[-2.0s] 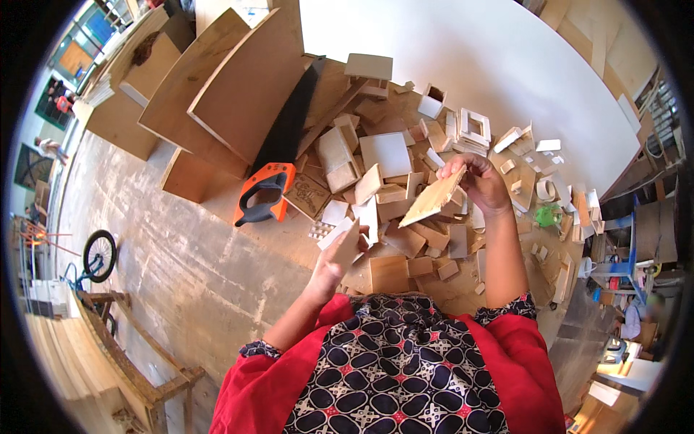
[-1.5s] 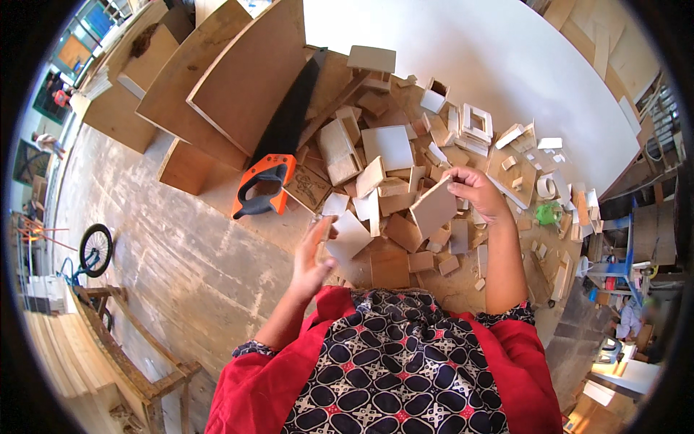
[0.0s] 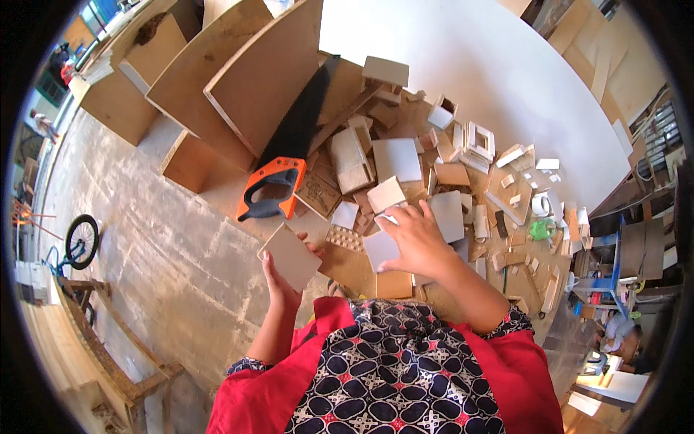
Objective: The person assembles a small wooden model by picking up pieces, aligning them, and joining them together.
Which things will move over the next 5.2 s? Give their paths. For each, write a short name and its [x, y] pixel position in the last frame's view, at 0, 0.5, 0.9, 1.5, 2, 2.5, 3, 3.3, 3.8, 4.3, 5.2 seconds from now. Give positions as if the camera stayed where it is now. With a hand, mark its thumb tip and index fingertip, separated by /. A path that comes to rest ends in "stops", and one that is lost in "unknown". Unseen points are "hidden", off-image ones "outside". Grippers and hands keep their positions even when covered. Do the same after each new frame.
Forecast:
beige square plywood panel: [290, 257] [291, 257] [290, 258] [291, 258] [291, 257] [291, 256] [291, 256] [290, 256] [289, 256] [290, 254] [340, 271]
white-faced plywood panel with rough edge: [447, 216] [447, 216] [447, 216] [447, 216] [447, 216] [447, 216] [447, 216] [447, 216] [445, 220] [470, 205] [469, 233]
rectangular wooden offcut: [349, 159] [347, 160] [314, 115] [306, 108] stops
glossy white square board: [397, 159] [397, 159] [397, 159] [420, 139] [411, 129] [432, 126] [441, 126] [386, 141] [377, 144] stops
left hand: [264, 250]/[299, 234] [266, 252]/[300, 234] [267, 253]/[303, 236] [267, 252]/[302, 237] [265, 250]/[298, 235] [267, 249]/[300, 234] [266, 248]/[297, 233] [267, 248]/[295, 232] [267, 248]/[294, 232] [269, 246]/[295, 229] [309, 248]/[354, 247]
right hand: [385, 256]/[385, 218] [350, 165]/[365, 157] [348, 125]/[354, 121] [429, 134]/[427, 126] [425, 127]/[420, 117] [452, 129]/[449, 118] [455, 132]/[456, 124] [418, 145]/[413, 134] [446, 212]/[456, 195] [486, 191]/[483, 189] [484, 221]/[477, 205]

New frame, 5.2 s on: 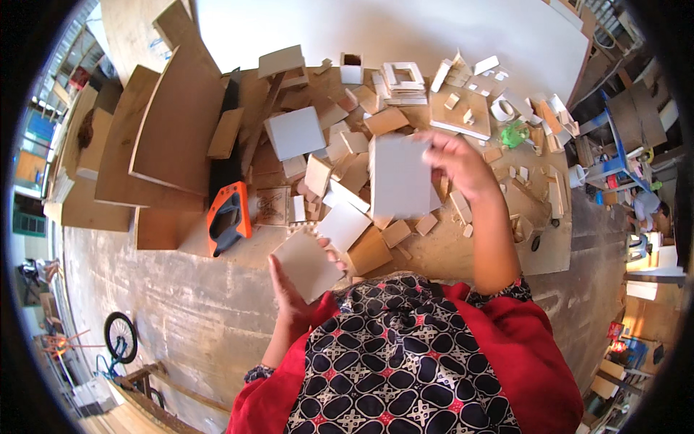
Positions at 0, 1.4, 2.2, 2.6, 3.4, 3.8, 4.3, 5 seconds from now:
beige square plywood panel: [307, 265] [402, 289] [439, 287] [469, 281] [499, 205] [487, 201] [492, 197] [473, 282]
white-faced plywood panel with rough edge: [400, 177] [415, 287] [450, 287] [490, 284] [536, 253] [521, 263] [525, 264] [491, 339]
left hand: [267, 256]/[313, 237] [377, 244]/[420, 258] [432, 246]/[459, 271] [467, 250]/[472, 267] [504, 188]/[500, 189] [492, 170]/[492, 180] [513, 181]/[504, 187] [464, 299]/[471, 271]
right hand: [425, 155]/[412, 141] [420, 306]/[423, 248] [445, 294]/[463, 266] [494, 282]/[502, 268] [541, 259]/[536, 252] [529, 264]/[525, 255] [533, 255]/[527, 248] [493, 365]/[493, 316]

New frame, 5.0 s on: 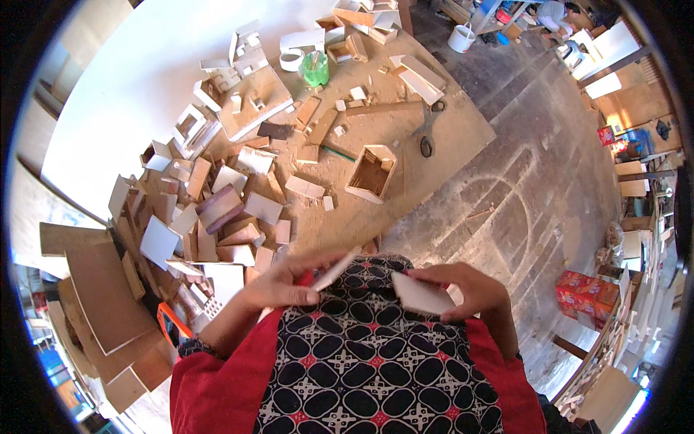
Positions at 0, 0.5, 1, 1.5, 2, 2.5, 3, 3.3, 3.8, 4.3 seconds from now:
beige square plywood panel: [336, 269] [348, 163] [365, 163] [367, 162] [367, 162] [366, 164] [366, 163] [367, 164] [372, 162] [375, 161]
white-faced plywood panel with rough edge: [423, 294] [406, 176] [392, 171] stops
left hand: [320, 303]/[340, 251] [347, 190]/[357, 135] [357, 185]/[373, 136] [359, 186]/[378, 138] [359, 185]/[379, 138] [360, 188]/[379, 139] [359, 187]/[378, 140] [360, 187]/[379, 140] [365, 187]/[384, 138] [368, 184]/[384, 141]
right hand: [439, 323]/[414, 267] [403, 205]/[423, 148] [395, 198]/[407, 142] [387, 198]/[405, 144] stops

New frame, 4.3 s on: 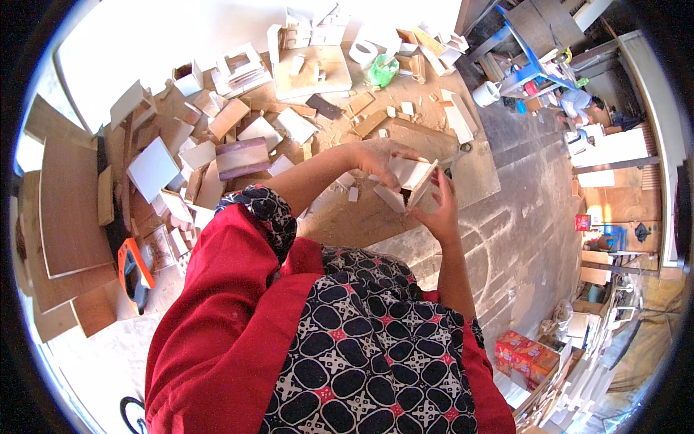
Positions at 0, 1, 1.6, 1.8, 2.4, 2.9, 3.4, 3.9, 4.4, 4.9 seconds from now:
beige square plywood panel: [409, 173] [364, 106] [346, 92] stops
white-faced plywood panel with rough edge: [423, 184] [454, 190] [470, 169] stops
pentagonal plywood gable wall: [388, 197] [388, 197] [388, 197] [388, 197] [388, 197] [383, 201] [376, 202] stops
small white-faced plywood wall: hidden [398, 179] [398, 179] [396, 181] [389, 187] [383, 185] stops
left hand: [392, 191]/[416, 159] [346, 98]/[351, 99] [343, 152]/[339, 114] [368, 227]/[356, 174] [388, 236]/[357, 193] [396, 211]/[357, 197] [386, 210]/[358, 198] [380, 212]/[356, 200] [385, 207]/[355, 194] [386, 209]/[364, 198]
right hand: [406, 209]/[438, 167] [443, 196]/[463, 172] [436, 171]/[433, 153] [414, 177]/[398, 166] [406, 178]/[392, 178] [397, 179]/[380, 182] [389, 178]/[376, 180] [389, 179]/[375, 179] [385, 187]/[373, 181] [379, 189]/[368, 184]

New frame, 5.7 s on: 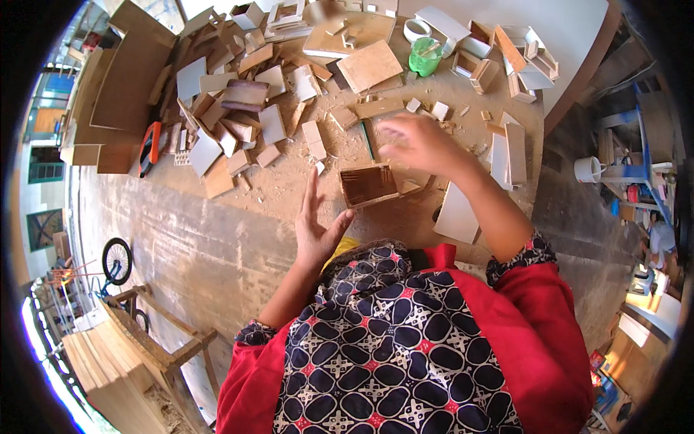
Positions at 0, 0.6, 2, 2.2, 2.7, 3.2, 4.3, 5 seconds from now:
pentagonal plywood gable wall: [410, 177] [408, 172] [398, 173] [399, 175] [393, 172] [394, 172] [400, 170] [415, 173]
green pencil: [367, 140] [367, 140] [344, 134] [341, 135] [352, 145] stops
left hand: [354, 211]/[315, 169] [374, 178]/[374, 150] [383, 180]/[368, 168] [383, 179]/[370, 165] [373, 215]/[380, 200] [376, 211]/[373, 202] [343, 226]/[331, 161] [350, 217]/[337, 164]
right hand: [385, 153]/[382, 129] [426, 168]/[431, 165] [412, 176]/[412, 162] [409, 177]/[408, 164] [400, 178]/[398, 163] [401, 182]/[397, 167] [403, 178]/[401, 159] [432, 173]/[429, 161]

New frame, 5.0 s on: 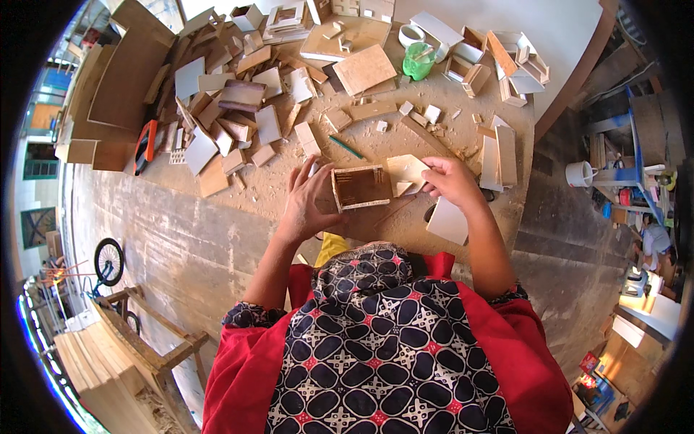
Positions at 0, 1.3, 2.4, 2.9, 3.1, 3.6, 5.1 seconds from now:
pentagonal plywood gable wall: [407, 175] [382, 181] [382, 181] [399, 170] [400, 166] [401, 178] [401, 178]
pentagonal plywood gable wall: [336, 190] [337, 190] [337, 190] [336, 188] [338, 184] [333, 167] [317, 167]
small white-faced plywood wall: [357, 169] [354, 169] [354, 169] [355, 156] [359, 149] [336, 177] [320, 179]
left hand: [342, 217]/[330, 165] [344, 215]/[332, 166] [345, 217]/[333, 163] [344, 216]/[313, 156] [356, 207]/[325, 151] [352, 190]/[341, 159] [329, 186]/[324, 164]
right hand: [423, 174]/[420, 162] [384, 182]/[374, 160] [383, 182]/[373, 159] [398, 171]/[394, 144] [399, 175]/[393, 146] [388, 201]/[375, 148] [430, 51]/[431, 52]

